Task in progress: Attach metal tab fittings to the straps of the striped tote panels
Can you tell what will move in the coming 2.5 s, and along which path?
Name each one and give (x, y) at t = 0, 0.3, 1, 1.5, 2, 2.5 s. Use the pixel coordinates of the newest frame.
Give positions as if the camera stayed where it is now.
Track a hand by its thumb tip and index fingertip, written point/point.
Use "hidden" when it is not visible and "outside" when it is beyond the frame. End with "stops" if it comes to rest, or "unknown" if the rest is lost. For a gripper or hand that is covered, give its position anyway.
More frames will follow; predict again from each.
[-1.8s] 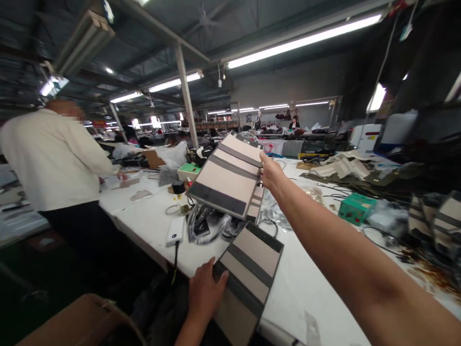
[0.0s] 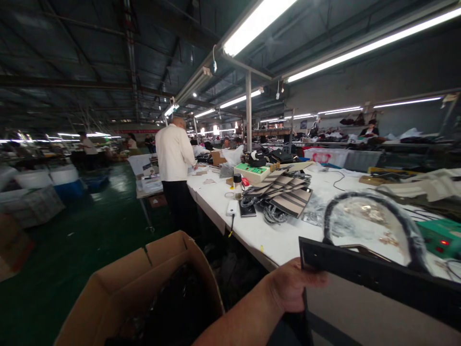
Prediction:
striped tote panel with ring handle: (378, 312) outside (366, 342) (349, 328) (345, 320) (338, 313)
left hand: (327, 286)/(350, 282) (330, 289)/(351, 292) (381, 300)/(381, 298) (398, 326)/(404, 327) (390, 320)/(384, 308) (385, 336)/(394, 324)

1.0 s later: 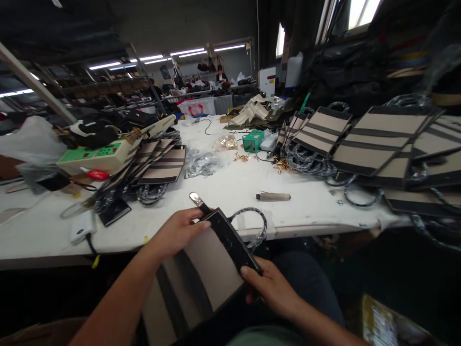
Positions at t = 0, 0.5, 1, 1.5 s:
striped tote panel with ring handle: (193, 284) (211, 254) (208, 252) (206, 250)
left hand: (212, 225)/(217, 219) (239, 217)/(243, 213) (237, 216)/(235, 211) (235, 230)/(238, 217)
right hand: (243, 270)/(244, 283) (254, 253)/(253, 266) (251, 223)/(247, 215) (245, 215)/(242, 214)

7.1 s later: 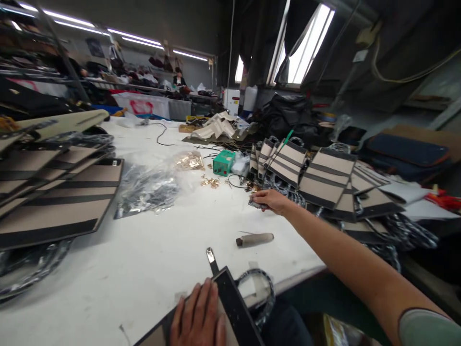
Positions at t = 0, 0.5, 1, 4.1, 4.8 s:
bunch of square metal plates: (256, 203) (281, 222) stops
bunch of small metal tabs: hidden hidden hidden (159, 215) (183, 213)
left hand: (215, 315)/(220, 287) (218, 317)/(221, 286) (216, 318)/(221, 287) (214, 296)/(216, 291) (227, 318)/(218, 292)
right hand: (252, 202)/(251, 200) (284, 214)/(277, 212) (274, 199)/(269, 200) (158, 233)/(152, 226) (185, 222)/(178, 219)

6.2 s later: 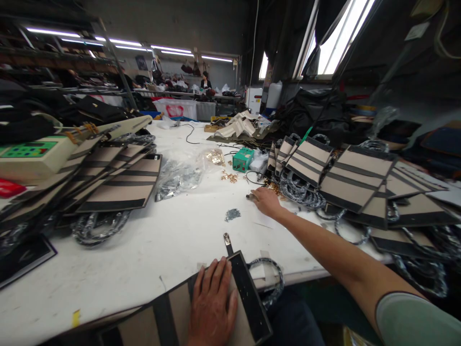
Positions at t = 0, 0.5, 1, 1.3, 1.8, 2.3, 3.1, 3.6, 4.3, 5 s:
right hand: (251, 199)/(249, 195) (241, 239)/(233, 232) (293, 253)/(280, 247) (321, 241)/(313, 229) (310, 225)/(308, 217) (306, 231)/(302, 225) (316, 229)/(315, 231) (298, 217)/(297, 217) (307, 210)/(303, 209) (315, 237)/(310, 232)

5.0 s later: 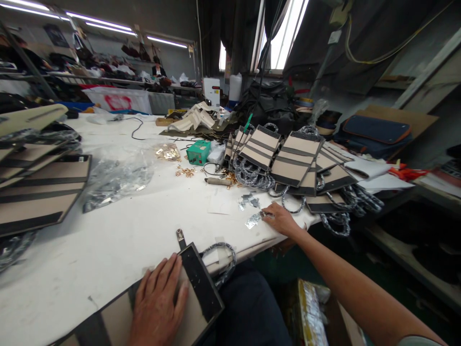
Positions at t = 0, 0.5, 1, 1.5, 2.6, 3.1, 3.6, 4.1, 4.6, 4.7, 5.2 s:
small rectangular metal tab: hidden hidden hidden (262, 207) (184, 260) (187, 258) (188, 261) (189, 260) stops
right hand: (264, 217)/(261, 213) (262, 216)/(260, 216) (263, 208)/(261, 204) (262, 206)/(263, 207) (184, 261)/(183, 260) (187, 260)/(186, 261) (189, 260)/(188, 258) (191, 260)/(188, 263) (197, 260)/(191, 255) (220, 242)/(217, 237) (265, 220)/(264, 219)

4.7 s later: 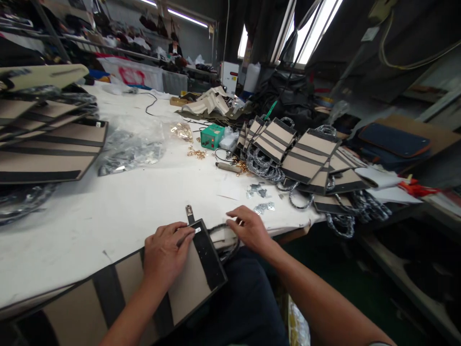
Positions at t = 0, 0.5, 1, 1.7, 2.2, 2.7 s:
square metal backing plate: hidden hidden (237, 224) (202, 254) stops
right hand: (230, 220)/(227, 215) (272, 210)/(271, 208) (240, 225)/(238, 219) (204, 251)/(204, 251) (204, 250)/(202, 248) (225, 193)/(224, 188)

